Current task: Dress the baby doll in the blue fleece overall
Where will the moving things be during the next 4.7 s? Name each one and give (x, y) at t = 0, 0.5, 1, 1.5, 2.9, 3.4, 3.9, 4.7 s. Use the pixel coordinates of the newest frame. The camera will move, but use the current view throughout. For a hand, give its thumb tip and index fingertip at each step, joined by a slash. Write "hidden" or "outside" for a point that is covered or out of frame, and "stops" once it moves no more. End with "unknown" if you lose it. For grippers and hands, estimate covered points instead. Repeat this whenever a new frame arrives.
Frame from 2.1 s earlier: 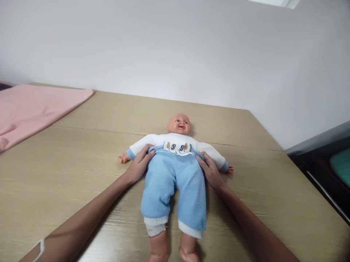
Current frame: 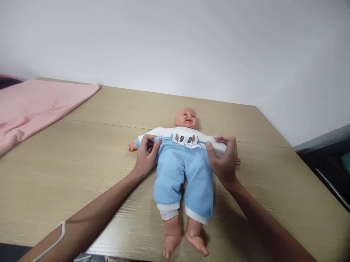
left hand: (160, 140)/(157, 141) (159, 140)/(157, 143) (159, 147)/(158, 148) (151, 138)/(150, 140) unknown
right hand: (209, 141)/(215, 139) (150, 137)/(144, 139) (164, 127)/(153, 122) (166, 132)/(160, 131) (178, 134)/(185, 131) (182, 132)/(192, 132) (183, 132)/(192, 132) (189, 134)/(192, 132)

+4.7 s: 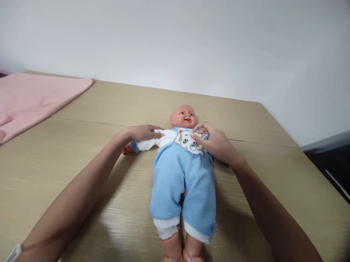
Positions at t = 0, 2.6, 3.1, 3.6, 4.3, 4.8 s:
left hand: (165, 135)/(163, 134) (202, 131)/(201, 130) (196, 127)/(199, 125) (196, 128)/(198, 128) (192, 130)/(191, 126) (157, 147)/(155, 152)
right hand: (191, 135)/(193, 132) (200, 134)/(199, 134) unknown

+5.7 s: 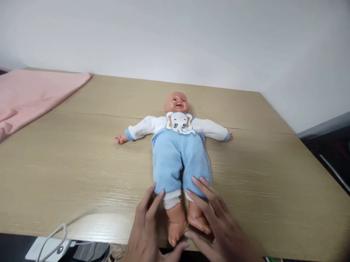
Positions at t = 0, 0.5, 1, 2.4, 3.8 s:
baby doll in white top: (179, 137) (179, 137) (179, 137) (178, 143) (174, 133)
blue fleece overall: (180, 151) (180, 154) (179, 156) (181, 159) (175, 162)
left hand: (179, 233)/(162, 193) (159, 222)/(155, 191) (161, 221)/(155, 192) (204, 140)/(208, 122) (177, 104)/(174, 100)
right hand: (191, 224)/(188, 192) (196, 216)/(189, 196) (170, 224)/(171, 191) (216, 141)/(224, 131) (207, 148)/(205, 143)

